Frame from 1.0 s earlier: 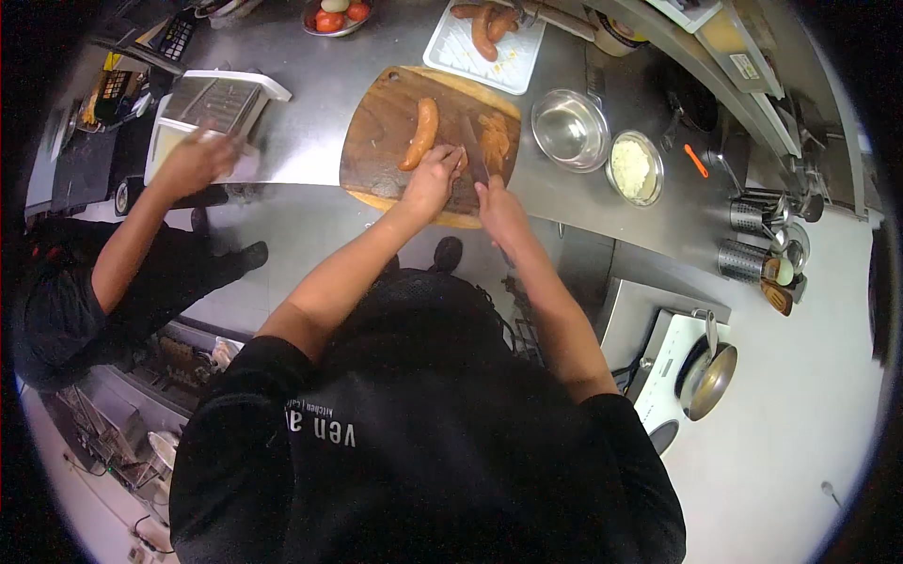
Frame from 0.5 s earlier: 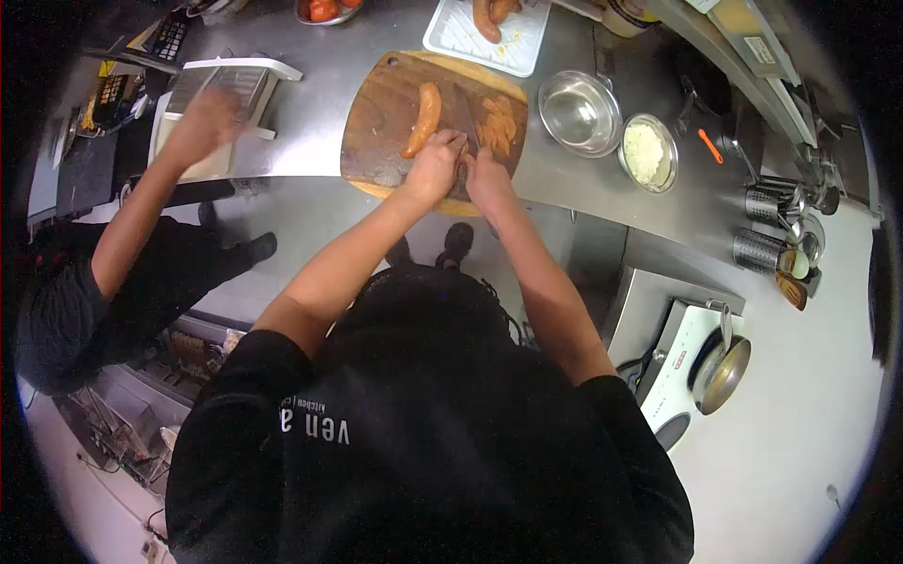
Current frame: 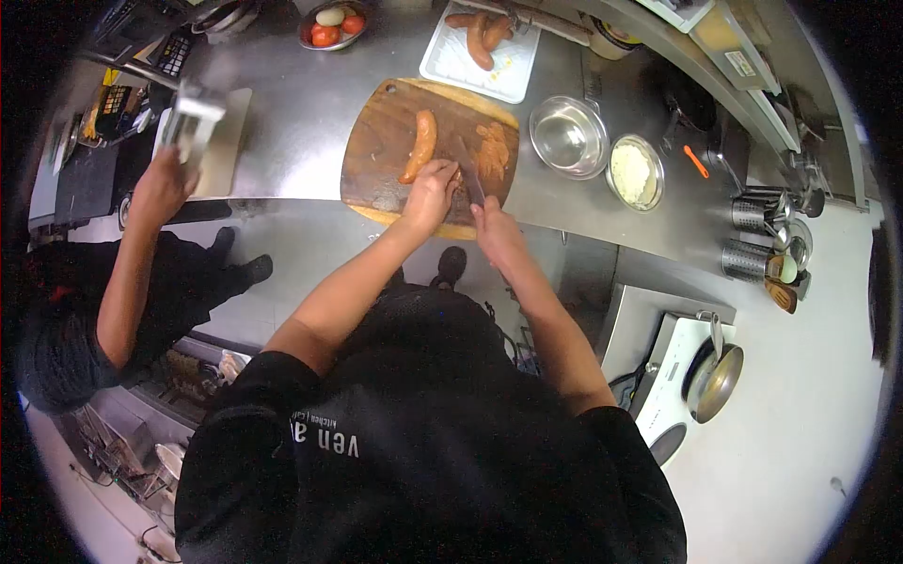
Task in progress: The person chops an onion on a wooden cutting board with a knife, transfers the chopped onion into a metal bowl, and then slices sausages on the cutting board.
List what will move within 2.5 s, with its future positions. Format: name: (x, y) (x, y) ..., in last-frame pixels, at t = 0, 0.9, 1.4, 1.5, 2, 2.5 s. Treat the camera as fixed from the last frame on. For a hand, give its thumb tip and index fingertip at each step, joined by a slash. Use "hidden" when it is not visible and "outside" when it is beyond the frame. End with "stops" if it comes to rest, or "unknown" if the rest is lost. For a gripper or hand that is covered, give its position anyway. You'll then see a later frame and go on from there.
kitchen knife: (471, 175) (468, 173) (460, 152) (473, 148) (534, 183) (532, 178)
short cut piece of sausage: (456, 180) (453, 175) (455, 176) (460, 169) (477, 164) (466, 169)
left hand: (456, 182)/(456, 165) (456, 181)/(456, 164) (456, 180)/(458, 167) (457, 175)/(458, 166) (471, 161)/(467, 161) (456, 181)/(451, 164)
right hand: (474, 207)/(485, 214) (472, 208)/(483, 215) (461, 181)/(474, 185) (478, 178)/(489, 184) (538, 202)/(547, 206) (534, 193)/(544, 196)

